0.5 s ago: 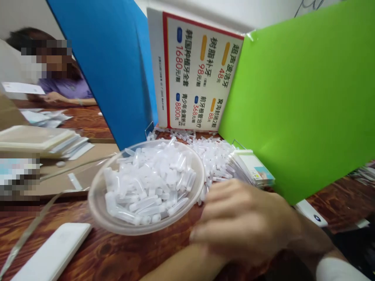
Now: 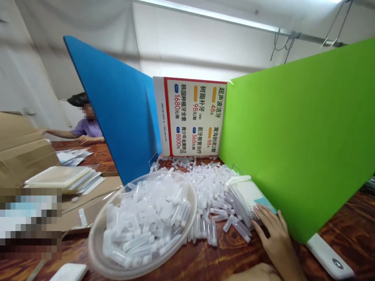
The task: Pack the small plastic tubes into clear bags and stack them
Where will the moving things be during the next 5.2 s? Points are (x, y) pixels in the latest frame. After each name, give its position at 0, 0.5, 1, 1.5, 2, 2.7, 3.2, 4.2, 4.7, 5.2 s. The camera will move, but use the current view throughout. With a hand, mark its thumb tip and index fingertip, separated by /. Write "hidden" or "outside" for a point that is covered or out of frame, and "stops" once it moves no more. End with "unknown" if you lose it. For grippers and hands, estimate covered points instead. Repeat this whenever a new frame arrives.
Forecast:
clear bag with printed card: (253, 197) (231, 233) (199, 265) (212, 277) (209, 268) (202, 276) outside (210, 276) (208, 276) (231, 280)
small translucent plastic tube: hidden hidden hidden hidden hidden hidden (165, 241) (229, 226) (220, 265) hidden
right hand: (256, 222)/(253, 209) (246, 266)/(233, 256) (219, 230)/(215, 221) (221, 225)/(216, 222) (232, 227)/(220, 224) (209, 236)/(210, 246) (169, 245)/(165, 245) (231, 222)/(234, 224) (227, 221)/(216, 247) (239, 245)/(231, 254)

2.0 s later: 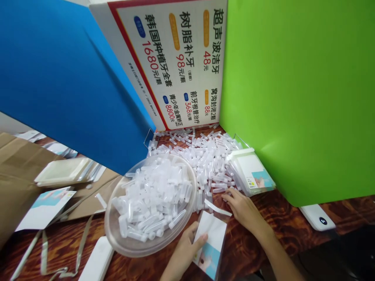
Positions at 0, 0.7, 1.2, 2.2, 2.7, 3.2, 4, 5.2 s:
clear bag with printed card: (209, 240) (204, 252) (192, 266) (210, 247) (209, 247) (228, 247) hidden hidden
clear bag with printed card: (253, 171) (253, 171) (253, 171) (253, 171) (253, 171) (253, 171) (253, 171) (211, 224)
small translucent plastic tube: hidden hidden (172, 219) (227, 206) (219, 235) hidden hidden hidden
left hand: (209, 234)/(210, 232) (195, 247)/(204, 241) (182, 270)/(188, 241) (209, 235)/(214, 227) (202, 221)/(209, 221) (215, 224)/(217, 219) (217, 225)/(220, 221) (215, 232)/(219, 234)
right hand: (231, 200)/(219, 198) (208, 224)/(209, 230) (175, 222)/(172, 221) (229, 205)/(232, 201) (225, 205)/(215, 223) (235, 228)/(228, 229) unknown

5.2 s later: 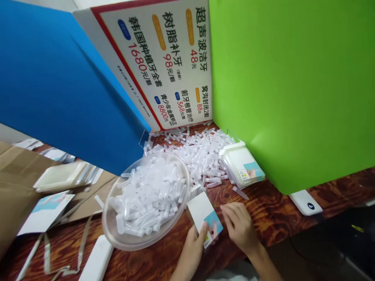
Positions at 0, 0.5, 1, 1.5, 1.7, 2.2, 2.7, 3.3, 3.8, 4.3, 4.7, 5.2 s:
clear bag with printed card: (204, 216) (216, 236) (208, 239) (197, 239) (199, 242) (200, 245) (184, 266) (185, 266) (208, 258) (212, 238) (271, 246) hidden
small translucent plastic tube: hidden hidden hidden hidden hidden hidden (163, 213) (182, 226) (222, 224) hidden hidden hidden
left hand: (206, 222)/(212, 225) (201, 220)/(207, 239) (194, 223)/(204, 237) (191, 236)/(193, 224) (194, 236)/(196, 227) (192, 242)/(198, 234) (165, 279)/(183, 247) (168, 262)/(184, 234) (204, 252)/(210, 237) (213, 233)/(213, 223) (215, 222)/(215, 212) (213, 214)/(215, 212)
right hand: (225, 212)/(218, 208) (227, 205)/(223, 205) (206, 211)/(210, 207) (210, 197)/(207, 196) (209, 197)/(208, 191) (203, 222)/(203, 219) (170, 209)/(163, 216) (180, 226)/(176, 224) (219, 229)/(223, 213) (230, 216)/(215, 210) (279, 225)/(272, 224) (310, 193)/(314, 184)

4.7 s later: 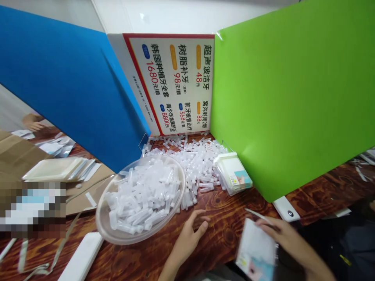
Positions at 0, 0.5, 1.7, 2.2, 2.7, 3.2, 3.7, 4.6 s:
clear bag with printed card: (234, 173) (234, 173) (192, 232) (202, 237) (199, 244) (197, 244) (188, 251) (184, 261)
left hand: (207, 221)/(207, 214) (205, 215)/(207, 215) (188, 229)/(192, 223) (197, 233)/(198, 231) (198, 235)/(200, 230) (194, 228)/(198, 223) (183, 238)/(190, 230) (168, 255)/(185, 242)
right hand: (262, 226)/(257, 226) (287, 196)/(290, 190) (202, 185)/(200, 187) (212, 201)/(211, 202) (201, 218)/(202, 219) (214, 207)/(210, 198) (193, 218)/(194, 221) (181, 203)/(184, 197)

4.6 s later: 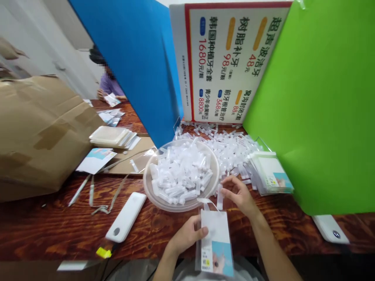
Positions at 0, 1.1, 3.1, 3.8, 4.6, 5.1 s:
clear bag with printed card: (214, 240) (234, 232) hidden hidden hidden hidden
clear bag with printed card: (273, 173) (273, 173) (275, 174) (230, 216) (226, 230) (224, 233)
small translucent plastic tube: (220, 197) (237, 218) hidden hidden hidden hidden
small translucent plastic tube: hidden hidden hidden hidden (243, 196) (224, 209)
left hand: (208, 231)/(217, 224) (233, 210)/(236, 222) (268, 197)/(278, 203) (230, 207)/(223, 208) (227, 214)/(222, 212) (229, 217)/(224, 214)
right hand: (221, 189)/(222, 184) (245, 199)/(230, 202) (276, 195)/(272, 191) (247, 184)/(239, 181) (246, 196)/(246, 191) (238, 196)/(234, 192)

